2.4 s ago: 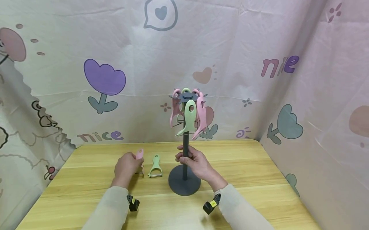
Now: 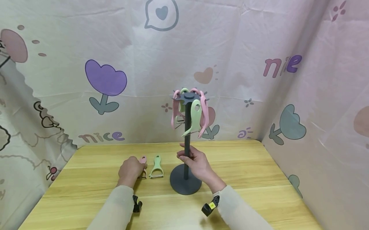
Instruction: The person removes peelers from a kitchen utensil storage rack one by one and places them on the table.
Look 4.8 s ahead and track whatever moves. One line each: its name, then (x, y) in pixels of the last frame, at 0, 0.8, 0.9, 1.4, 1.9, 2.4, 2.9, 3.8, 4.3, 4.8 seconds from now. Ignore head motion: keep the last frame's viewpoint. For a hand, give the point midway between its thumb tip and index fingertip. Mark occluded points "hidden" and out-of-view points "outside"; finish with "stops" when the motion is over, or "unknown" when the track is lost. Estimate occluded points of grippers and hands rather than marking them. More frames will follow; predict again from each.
left hand: (137, 169) (137, 169) (137, 169) (137, 169) (137, 168) (140, 156) (156, 135) (175, 116) stops

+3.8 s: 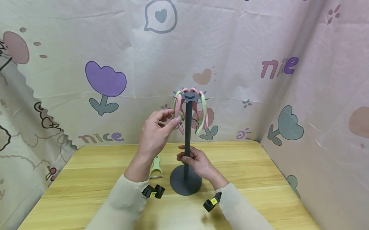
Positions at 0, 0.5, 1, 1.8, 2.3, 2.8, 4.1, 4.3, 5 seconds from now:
pink peeler: (178, 114) (178, 114) (178, 114) (176, 114) (175, 112) (173, 111) (168, 118) (166, 121) (166, 127)
left hand: (174, 117) (175, 115) (175, 114) (174, 114) (173, 112) (171, 111) (167, 119) (166, 121) (165, 126)

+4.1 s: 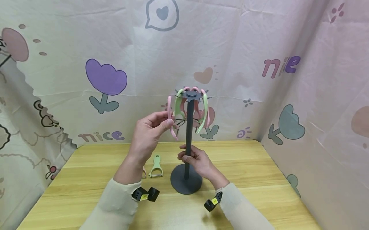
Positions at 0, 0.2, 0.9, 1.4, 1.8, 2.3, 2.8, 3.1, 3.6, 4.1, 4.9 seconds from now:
pink peeler: (170, 117) (168, 120) (168, 126) (167, 130) (165, 131) (160, 133) (153, 135) (149, 137) (141, 143) (134, 150) (126, 162)
left hand: (169, 118) (167, 120) (166, 125) (166, 129) (162, 131) (158, 134) (150, 136) (145, 137) (137, 143) (129, 152) (119, 164)

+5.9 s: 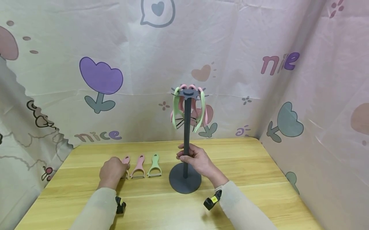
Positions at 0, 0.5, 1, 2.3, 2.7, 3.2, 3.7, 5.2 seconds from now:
left hand: (120, 170) (120, 170) (119, 170) (120, 170) (119, 169) (119, 170) (119, 170) (160, 119)

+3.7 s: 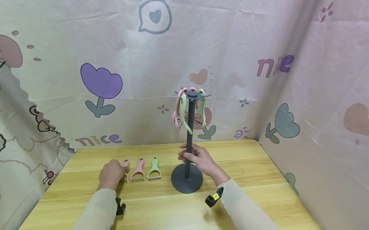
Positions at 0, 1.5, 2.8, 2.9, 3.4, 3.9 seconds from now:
left hand: (119, 172) (158, 121) (181, 113) stops

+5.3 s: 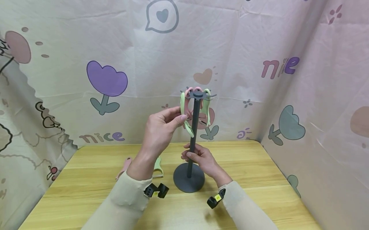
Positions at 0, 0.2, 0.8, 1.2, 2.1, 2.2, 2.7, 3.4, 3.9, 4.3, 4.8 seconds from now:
green peeler: (184, 115) (184, 116) (178, 116) (177, 118) (165, 126) (165, 127) (156, 132) (139, 141) (126, 149) (117, 156) (112, 163)
left hand: (182, 113) (181, 114) (177, 116) (175, 117) (163, 125) (162, 127) (153, 133) (134, 143) (122, 150) (111, 158) (105, 163)

